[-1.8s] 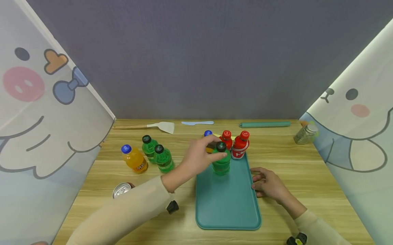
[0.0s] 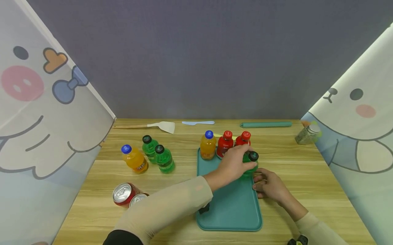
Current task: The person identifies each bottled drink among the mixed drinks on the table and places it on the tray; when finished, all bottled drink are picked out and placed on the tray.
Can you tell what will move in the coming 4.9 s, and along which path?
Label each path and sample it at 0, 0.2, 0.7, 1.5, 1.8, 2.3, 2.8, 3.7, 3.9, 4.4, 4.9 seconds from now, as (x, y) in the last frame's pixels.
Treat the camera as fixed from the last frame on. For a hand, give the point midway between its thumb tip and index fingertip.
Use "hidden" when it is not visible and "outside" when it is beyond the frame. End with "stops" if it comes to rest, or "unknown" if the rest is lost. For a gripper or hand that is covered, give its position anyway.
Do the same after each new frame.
left hand: (258, 160) (258, 160) (256, 161) (232, 164) (210, 160) (163, 153) (129, 149) (125, 153) stops

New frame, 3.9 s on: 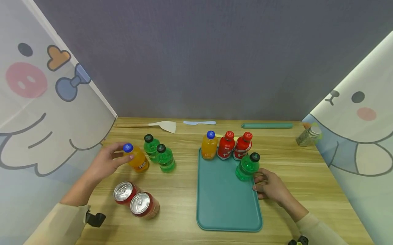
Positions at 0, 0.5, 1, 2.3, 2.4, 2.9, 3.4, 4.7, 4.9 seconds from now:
orange soda bottle: (137, 158) (139, 158) (139, 160) (135, 161) (136, 163) (155, 168) (177, 170) (221, 168) (224, 167)
left hand: (127, 152) (128, 152) (127, 154) (119, 156) (120, 157) (138, 162) (168, 163) (225, 162) (229, 162)

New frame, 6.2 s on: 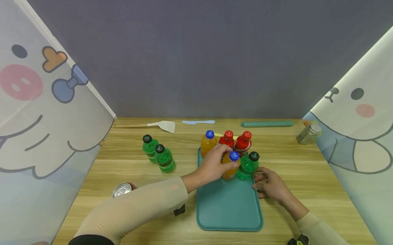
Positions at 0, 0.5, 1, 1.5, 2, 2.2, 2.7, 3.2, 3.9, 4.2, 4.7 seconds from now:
green soda bottle: (164, 159) (164, 159) (164, 159) (164, 159) (164, 159) (164, 159) (164, 159) (165, 159) (167, 165) stops
left hand: (237, 161) (235, 161) (224, 162) (201, 161) (172, 153) (162, 151) (156, 151) (159, 153) (163, 160) stops

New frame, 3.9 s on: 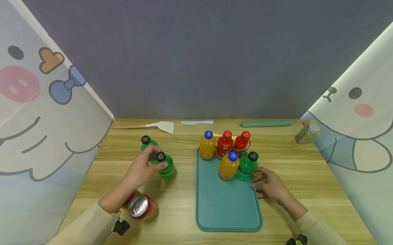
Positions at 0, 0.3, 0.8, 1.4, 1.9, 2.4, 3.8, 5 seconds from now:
green soda bottle: (166, 166) (167, 167) (168, 168) (179, 168) (196, 164) (207, 164) (209, 166) (209, 166)
left hand: (161, 161) (163, 162) (162, 163) (175, 161) (195, 157) (209, 158) (191, 157) (141, 136)

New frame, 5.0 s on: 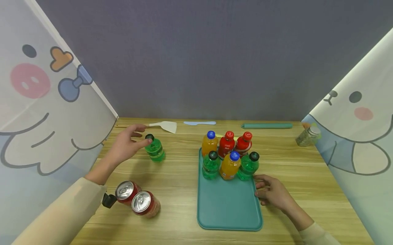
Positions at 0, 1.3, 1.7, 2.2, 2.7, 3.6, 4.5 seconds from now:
green soda bottle: (155, 149) (155, 148) (155, 150) (155, 152) (161, 154) (197, 183) (229, 193)
left hand: (145, 134) (150, 143) (149, 143) (146, 144) (151, 147) (193, 177) (234, 194)

